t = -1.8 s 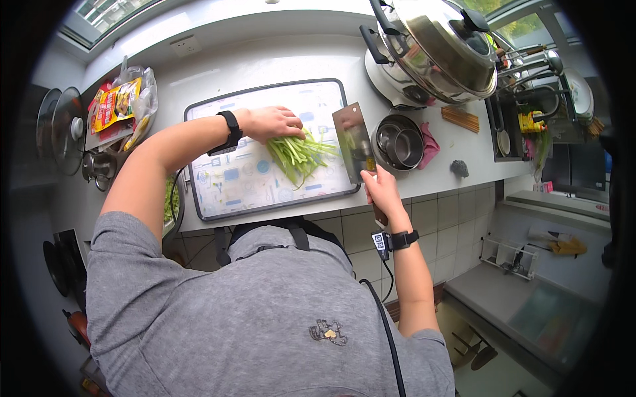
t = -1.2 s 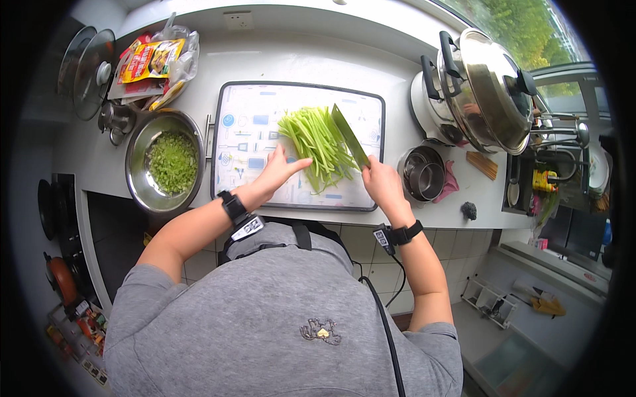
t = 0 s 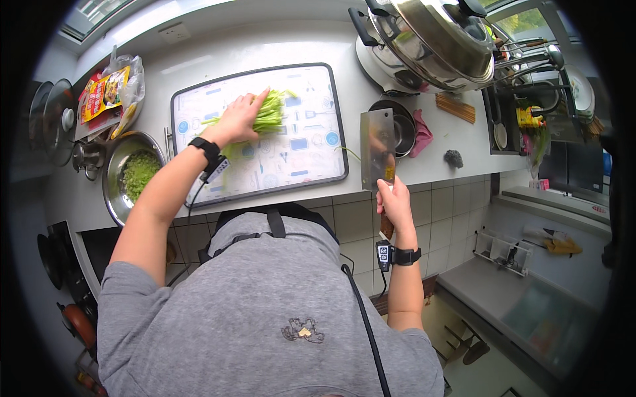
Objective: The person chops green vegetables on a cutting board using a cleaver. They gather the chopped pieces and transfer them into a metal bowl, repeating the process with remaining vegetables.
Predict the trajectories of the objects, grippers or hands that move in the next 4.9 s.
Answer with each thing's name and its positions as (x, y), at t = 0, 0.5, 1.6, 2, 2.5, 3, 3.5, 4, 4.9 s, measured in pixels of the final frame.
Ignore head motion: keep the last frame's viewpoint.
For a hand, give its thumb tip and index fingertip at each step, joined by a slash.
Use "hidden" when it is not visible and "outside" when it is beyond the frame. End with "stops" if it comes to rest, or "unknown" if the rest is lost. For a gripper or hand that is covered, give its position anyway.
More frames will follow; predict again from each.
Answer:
steel cleaver: (379, 152) (406, 160) (341, 123) (358, 131) (343, 133) (268, 115) (267, 111) (270, 116) (278, 118)
bunch of celery strips: (248, 121) (227, 122) (226, 131) (223, 132) (223, 132) (226, 129) (221, 131) stops
short celery piece: (291, 94) (291, 94) (291, 94) (276, 97) (251, 103) hidden hidden hidden hidden
left hand: (251, 134)/(267, 88) (281, 144)/(296, 101) (221, 109)/(218, 101) (294, 98)/(302, 96) (249, 109)/(253, 101) (242, 153)/(244, 96) (256, 148)/(238, 96) (254, 154)/(238, 103) (246, 119)/(245, 113)
right hand: (379, 180)/(378, 184) (401, 189)/(398, 192) (347, 155)/(345, 156) (359, 163)/(357, 164) (344, 163)/(345, 167) (270, 149)/(278, 136) (269, 145)/(278, 136) (273, 151)/(280, 140) (276, 153)/(283, 144)

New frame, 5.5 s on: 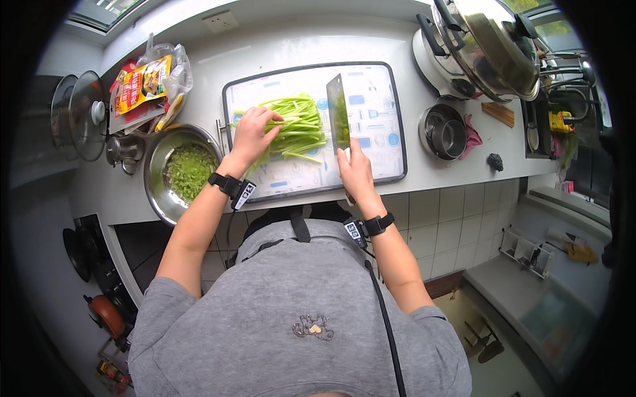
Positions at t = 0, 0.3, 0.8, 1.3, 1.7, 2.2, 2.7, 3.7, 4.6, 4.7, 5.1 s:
steel cleaver: (338, 114) (337, 115) (322, 119) (323, 114) (313, 114) (312, 103) stops
left hand: (276, 127)/(277, 121) (310, 161)/(300, 109) (306, 146)/(298, 91) (298, 136)/(291, 93) (302, 141)/(291, 105) (300, 142)/(293, 107) (304, 142)/(293, 108) stops
right hand: (339, 152)/(344, 141) (338, 151)/(344, 139) (324, 158)/(330, 143) (324, 151)/(331, 136) (322, 154)/(329, 141) (323, 133)/(329, 135) (326, 137)/(331, 140) (325, 133)/(332, 136) (331, 139)/(337, 141) stops

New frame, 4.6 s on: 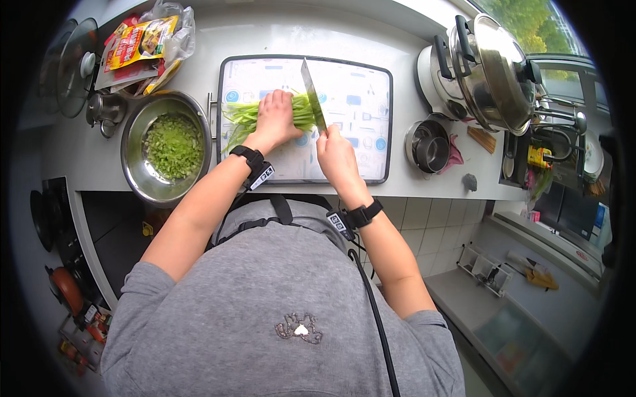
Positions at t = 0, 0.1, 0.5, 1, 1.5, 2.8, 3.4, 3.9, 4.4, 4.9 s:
right hand: (322, 134)/(327, 136) (317, 131)/(323, 134) (318, 134)/(325, 136) (319, 135)/(325, 136) (314, 126)/(320, 126) (319, 133)/(324, 133) (322, 146)/(326, 146) (324, 148)/(326, 142) (319, 138)/(318, 144) (318, 139)/(319, 138)

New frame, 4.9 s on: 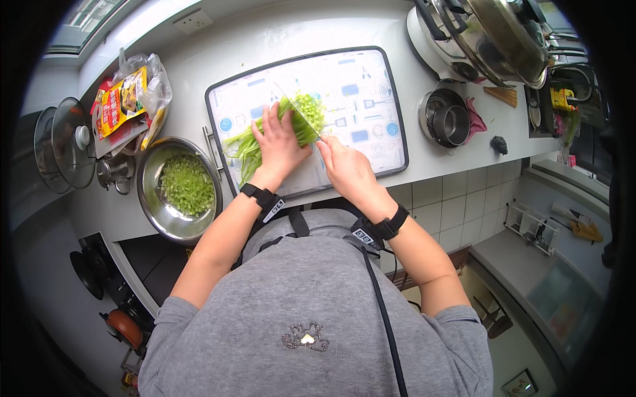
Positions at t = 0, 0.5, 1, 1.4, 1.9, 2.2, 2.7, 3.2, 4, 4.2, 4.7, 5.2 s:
right hand: (320, 145)/(323, 142) (327, 145)/(331, 150) (319, 137)/(325, 143) (321, 140)/(327, 145) (319, 142)/(324, 144) (322, 137)/(327, 143) (313, 142)/(322, 145) (313, 147)/(321, 148) (312, 133)/(321, 139) (316, 133)/(325, 141) (322, 144)/(332, 152) (314, 135)/(325, 141)

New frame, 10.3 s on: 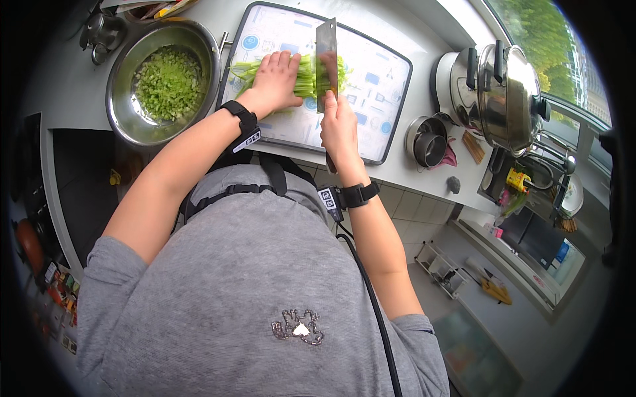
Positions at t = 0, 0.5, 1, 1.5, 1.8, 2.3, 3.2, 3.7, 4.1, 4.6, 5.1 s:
steel cleaver: (327, 66) (313, 59) (320, 66) (328, 62) (321, 66) (315, 65) (314, 69) (320, 64) (307, 63) (313, 60) (300, 64)
left hand: (295, 97)/(296, 54) (297, 97)/(296, 55) (298, 98)/(297, 56) (298, 97)/(296, 55) (299, 97)/(297, 56) (298, 97)/(296, 57) (296, 99)/(292, 58) (287, 102)/(290, 57) (289, 102)/(290, 58) (286, 102)/(280, 56) (287, 101)/(280, 59)
right hand: (329, 94)/(325, 107) (313, 88)/(317, 100) (321, 90)/(320, 103) (329, 88)/(324, 103) (324, 91)/(319, 106) (315, 90)/(316, 101) (314, 94)/(316, 105) (321, 90)/(318, 104) (310, 94)/(313, 108) (315, 92)/(317, 102) (302, 100)/(310, 111)

